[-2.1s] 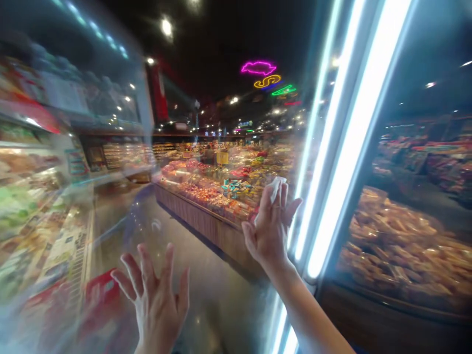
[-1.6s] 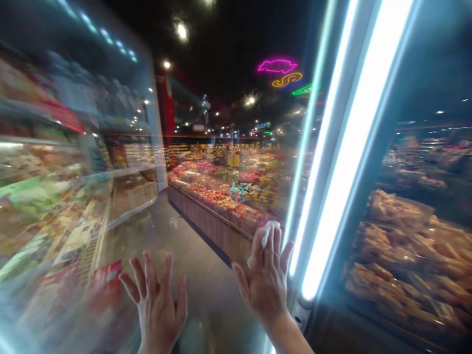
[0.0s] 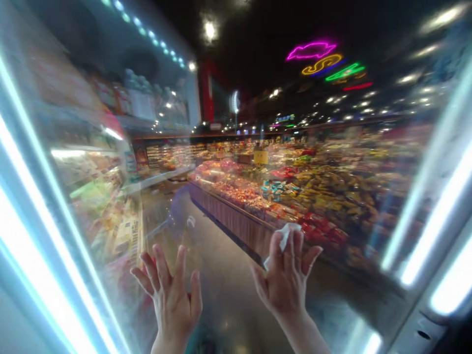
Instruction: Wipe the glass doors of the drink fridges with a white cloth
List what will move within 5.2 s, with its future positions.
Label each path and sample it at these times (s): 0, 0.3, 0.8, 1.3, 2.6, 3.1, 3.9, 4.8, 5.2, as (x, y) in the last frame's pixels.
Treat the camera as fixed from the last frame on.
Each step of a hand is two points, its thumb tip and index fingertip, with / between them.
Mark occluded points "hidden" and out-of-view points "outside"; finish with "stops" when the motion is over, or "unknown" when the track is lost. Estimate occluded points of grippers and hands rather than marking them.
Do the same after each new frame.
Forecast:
white cloth: (286, 239) (231, 236) (203, 179) (228, 163) (382, 117) (342, 54) (129, 176) (235, 100) (390, 216)
left hand: (190, 269)/(180, 249) (176, 263)/(163, 240) (151, 240)/(133, 215) (181, 221)/(166, 191) (306, 177)/(342, 125) (206, 189)/(205, 141) (111, 217)/(70, 183) (161, 217)/(135, 183) (252, 253)/(271, 227)
right hand: (251, 260)/(275, 235) (218, 256)/(229, 228) (181, 219)/(177, 186) (208, 206)/(217, 157) (353, 166)/(413, 82) (265, 144)/(299, 67) (145, 211)/(123, 177) (205, 184)/(199, 137) (326, 244)/(372, 216)

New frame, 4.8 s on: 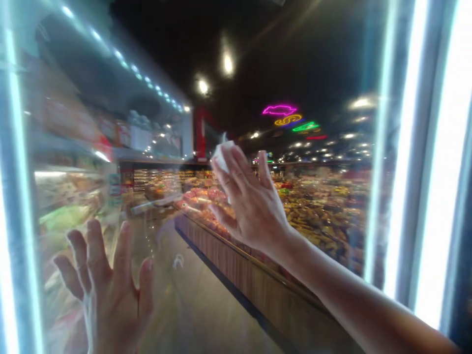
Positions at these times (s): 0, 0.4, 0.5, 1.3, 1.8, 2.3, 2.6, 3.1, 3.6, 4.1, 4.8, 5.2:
white cloth: (224, 157) (356, 260) (350, 296) (280, 279) (268, 278) (252, 269) (234, 300) (203, 290) (234, 284) (168, 254) (241, 254) (240, 256)
left hand: (147, 258)/(129, 225) (239, 300)/(256, 271) (256, 310)/(276, 282) (293, 345)/(292, 310) (262, 296)/(274, 270) (251, 289)/(261, 264) (236, 324)/(242, 293) (211, 322)/(215, 294) (214, 303)/(239, 279) (195, 295)/(201, 264) (243, 299)/(254, 267) (244, 299)/(255, 265)
right hand: (195, 225)/(193, 182) (309, 288)/(342, 260) (317, 307)/(344, 279) (283, 320)/(301, 293) (300, 315)/(287, 281) (290, 292)/(294, 267) (290, 295)/(305, 270) (283, 308)/(308, 282) (287, 302)/(306, 278) (290, 300)/(306, 282) (288, 299)/(306, 280) (282, 298)/(300, 278)

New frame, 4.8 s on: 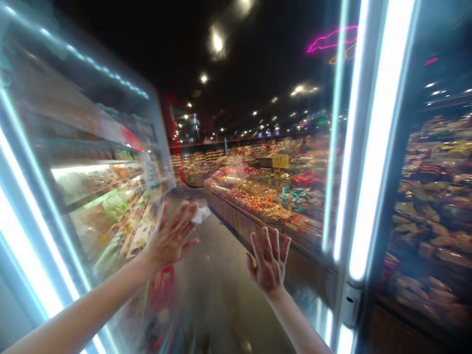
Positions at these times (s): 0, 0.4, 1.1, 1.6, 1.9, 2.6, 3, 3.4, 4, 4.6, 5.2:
white cloth: (198, 214) (193, 215) (161, 238) (99, 220) (92, 201) (114, 186) (179, 184) (252, 205) (290, 162) (203, 203) (123, 257)
left hand: (197, 244)/(204, 223) (196, 243)/(200, 220) (158, 249)/(154, 230) (128, 244)/(115, 225) (127, 230)/(109, 208) (151, 220)/(129, 193) (192, 217)/(179, 184) (242, 222)/(239, 186) (288, 203)/(293, 170) (224, 239)/(219, 210) (147, 269)/(129, 252)
right hand: (248, 252)/(253, 236) (241, 251)/(247, 234) (195, 244)/(194, 227) (201, 244)/(199, 228) (200, 243)/(200, 227) (204, 240)/(201, 223) (226, 224)/(224, 204) (273, 224)/(286, 202) (292, 231)/(321, 211) (264, 229)/(286, 207) (189, 250)/(193, 230)

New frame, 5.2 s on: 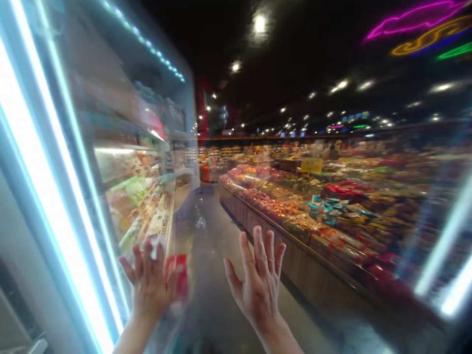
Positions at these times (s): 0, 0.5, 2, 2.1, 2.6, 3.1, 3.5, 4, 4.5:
white cloth: (154, 249) (132, 239) (235, 197) (296, 243) (319, 226) (239, 208) (177, 237) (140, 264) (138, 236)
left hand: (176, 264)/(163, 246) (157, 260)/(132, 243) (265, 240)/(250, 208) (296, 265)/(292, 229) (317, 256)/(326, 218) (256, 253)/(259, 222) (197, 260)/(186, 238) (159, 271)/(137, 252) (166, 261)/(142, 241)
right hand: (229, 254)/(243, 234) (210, 255)/(219, 238) (325, 259)/(360, 241) (330, 260)/(368, 242) (341, 259)/(379, 240) (315, 255)/(368, 239) (256, 256)/(287, 238) (204, 269)/(216, 250) (206, 270)/(218, 253)

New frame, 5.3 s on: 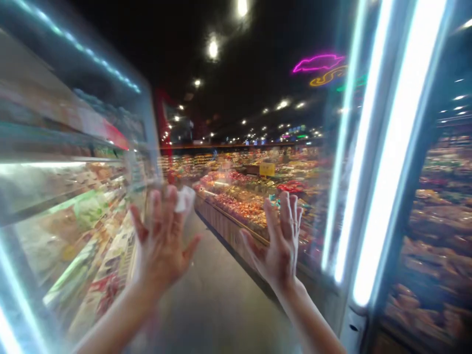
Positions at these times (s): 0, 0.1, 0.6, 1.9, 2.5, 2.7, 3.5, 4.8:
white cloth: (184, 201) (226, 214) (232, 159) (7, 174) (55, 128) (186, 152) (283, 91) (43, 140)
left hand: (197, 233)/(181, 197) (224, 235)/(216, 197) (252, 207)/(253, 169) (79, 212)/(30, 177) (125, 180)/(90, 134) (188, 179)/(174, 127) (294, 126)/(286, 89) (43, 142)/outside
right hand: (243, 228)/(264, 203) (243, 229)/(260, 203) (266, 218)/(284, 194) (151, 209)/(137, 178) (221, 186)/(227, 150) (234, 191)/(242, 156) (263, 144)/(320, 86) (80, 173)/(40, 114)

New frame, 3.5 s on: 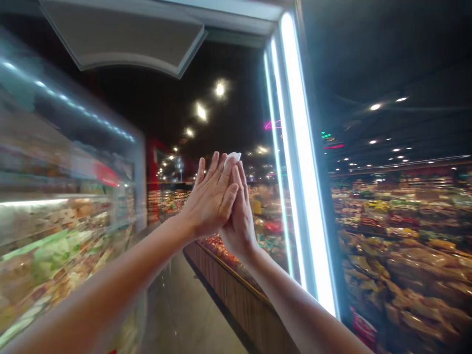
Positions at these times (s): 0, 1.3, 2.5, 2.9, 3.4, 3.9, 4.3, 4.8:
white cloth: (232, 161) (28, 191) (240, 130) (233, 149) (200, 177) (74, 330) outside outside
left hand: (241, 187)/(237, 158) (27, 194)/(8, 154) (192, 166)/(182, 132) (195, 172)/(185, 139) (124, 273)/(119, 232) outside/(32, 327) outside outside
right hand: (220, 200)/(247, 166) (52, 221)/(35, 170) (222, 162)/(233, 121) (228, 176)/(239, 133) (173, 246)/(183, 192) outside/(72, 310) outside/(36, 337) outside

